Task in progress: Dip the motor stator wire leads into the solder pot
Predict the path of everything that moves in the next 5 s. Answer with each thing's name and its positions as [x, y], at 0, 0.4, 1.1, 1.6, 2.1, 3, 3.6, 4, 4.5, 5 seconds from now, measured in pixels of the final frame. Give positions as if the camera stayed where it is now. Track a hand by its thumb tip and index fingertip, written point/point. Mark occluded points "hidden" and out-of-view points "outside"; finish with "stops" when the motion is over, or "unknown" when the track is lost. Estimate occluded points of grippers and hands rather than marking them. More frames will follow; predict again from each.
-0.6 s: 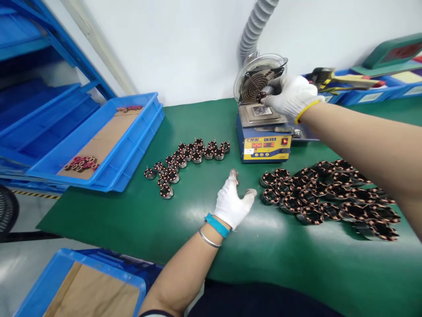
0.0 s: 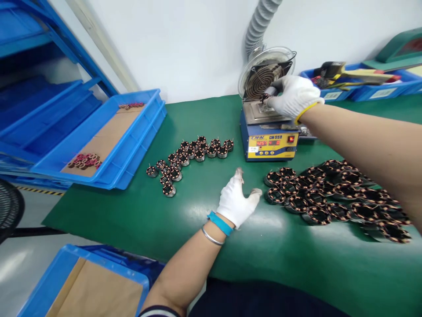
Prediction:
copper-wound motor stator: [267, 97] [267, 99] hidden hidden hidden hidden hidden [273, 189] stops
copper-wound motor stator: [222, 151] [222, 151] [217, 153] [245, 181] [271, 199] [273, 201] [275, 195] [283, 99] [270, 99] [263, 115]
left hand: [258, 191]/[240, 168] [257, 191]/[241, 168] [230, 164]/[221, 151] [253, 181]/[250, 183] [263, 209]/[268, 209] [278, 206]/[262, 216] [259, 197]/[250, 205] [256, 190]/[252, 191] [254, 193]/[251, 188] [249, 186]/[242, 174]

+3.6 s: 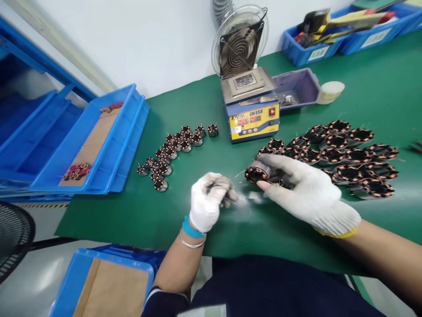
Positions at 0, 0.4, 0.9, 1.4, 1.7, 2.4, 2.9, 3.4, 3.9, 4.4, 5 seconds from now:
copper-wound motor stator: [257, 173] [256, 68] [246, 72] [236, 91] [218, 160] [247, 66] [246, 73] [246, 73] [243, 100] hidden hidden
copper-wound motor stator: [166, 170] [166, 170] [166, 170] [166, 170] [166, 170] hidden hidden [204, 167] [205, 165] [212, 166] [237, 181]
left hand: [233, 177]/[229, 186] [240, 171]/[237, 172] [240, 174]/[238, 169] [234, 167]/[227, 157] [228, 168]/[210, 151] [188, 159]/[170, 153] [189, 159]/[173, 155] [214, 164]/[200, 150] [209, 168]/[200, 159] [225, 170]/[212, 163] [236, 187]/[237, 161]
right hand: [256, 178]/[254, 157] [252, 80]/[256, 57] [246, 78]/[249, 63] [232, 95]/[239, 77] [215, 165]/[216, 148] [244, 72]/[250, 57] [242, 75]/[248, 66] [242, 74]/[248, 69] [239, 89]/[243, 85] [241, 178]/[233, 159] [235, 182]/[231, 164]

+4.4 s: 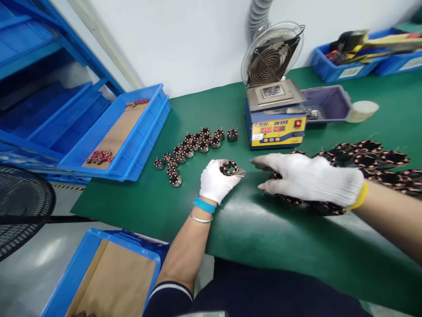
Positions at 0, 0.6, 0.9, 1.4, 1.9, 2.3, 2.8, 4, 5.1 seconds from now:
copper-wound motor stator: [229, 168] [255, 186] [261, 178] [259, 180] [262, 177] [289, 80] [278, 77] [248, 159] [278, 80]
left hand: [243, 174]/[230, 165] [254, 192]/[259, 166] [251, 198]/[249, 204] [236, 172]/[229, 187] [216, 164]/[224, 185] [256, 173]/[250, 177] [257, 178]/[254, 178] [253, 177]/[238, 154] [256, 177]/[241, 156]
right hand: [261, 184]/[252, 165] [254, 187]/[250, 169] [258, 181]/[258, 164] [256, 184]/[258, 168] [258, 181]/[259, 165] [283, 86]/[299, 73] [269, 81]/[288, 68] [249, 150]/[246, 143] [275, 80]/[289, 75]

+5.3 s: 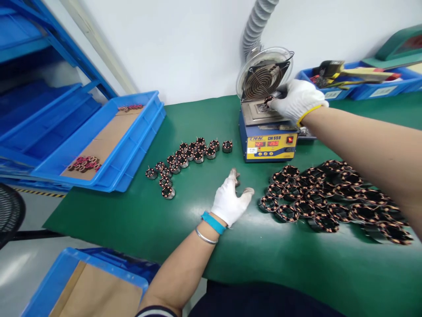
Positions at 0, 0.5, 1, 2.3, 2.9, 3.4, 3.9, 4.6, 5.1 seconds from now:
copper-wound motor stator: [271, 100] [339, 150] [388, 232] hidden hidden hidden hidden hidden hidden
large bunch of motor stators: [353, 204] [353, 204] [353, 204] [351, 222] [351, 226] [364, 233] [366, 232] [368, 231] outside
left hand: [251, 191]/[235, 167] [247, 188]/[233, 168] [258, 201]/[242, 173] [342, 250]/[339, 191] [345, 251]/[333, 198] [358, 264]/[343, 202] [361, 257]/[344, 204] [361, 256]/[343, 208] outside
right hand: [268, 101]/[278, 94] [338, 148]/[319, 148] [385, 245]/[383, 223] [341, 247]/[358, 203] [344, 246]/[355, 209] [364, 252]/[358, 215] [365, 252]/[353, 212] [370, 252]/[352, 213] outside

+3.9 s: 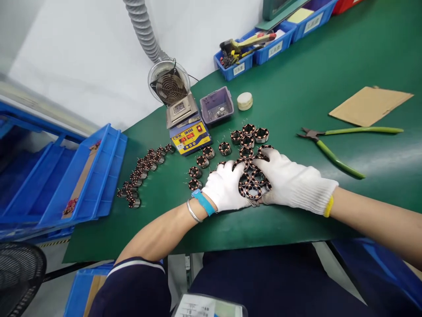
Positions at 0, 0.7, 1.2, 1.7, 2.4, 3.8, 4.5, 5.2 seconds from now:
large bunch of motor stators: [253, 181] [255, 183] [339, 167] hidden hidden outside hidden hidden
left hand: [255, 200]/[244, 164] [254, 200]/[243, 168] [300, 188]/[291, 138] unknown
right hand: [254, 196]/[253, 168] [256, 194]/[252, 169] [311, 184]/[305, 141] unknown

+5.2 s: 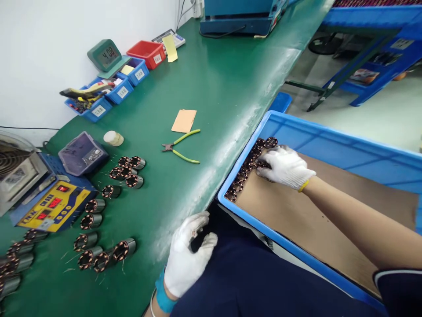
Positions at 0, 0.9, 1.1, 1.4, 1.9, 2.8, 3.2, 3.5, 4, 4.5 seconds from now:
large bunch of motor stators: [265, 158] [277, 163] [277, 163] [277, 163] [277, 163] [277, 163] [277, 163] [277, 163] [277, 163] hidden
copper-wound motor stator: hidden hidden hidden hidden hidden [266, 178] [264, 191] [262, 190] [246, 198] hidden
left hand: [208, 232]/[209, 219] [206, 231]/[208, 218] [207, 231]/[208, 218] [207, 230]/[208, 218] [208, 230]/[209, 217] [208, 229]/[210, 218] [209, 231]/[209, 218] [208, 229]/[210, 218] [206, 232]/[207, 222] [130, 276]/[47, 306]
right hand: [259, 167]/[261, 161] [279, 155]/[284, 155] [278, 159]/[285, 158] [272, 157]/[275, 154] [271, 154]/[272, 151] [255, 181]/[268, 175] [260, 194]/[265, 190] [249, 193]/[258, 184] [252, 203]/[251, 183] [181, 229]/[167, 189]

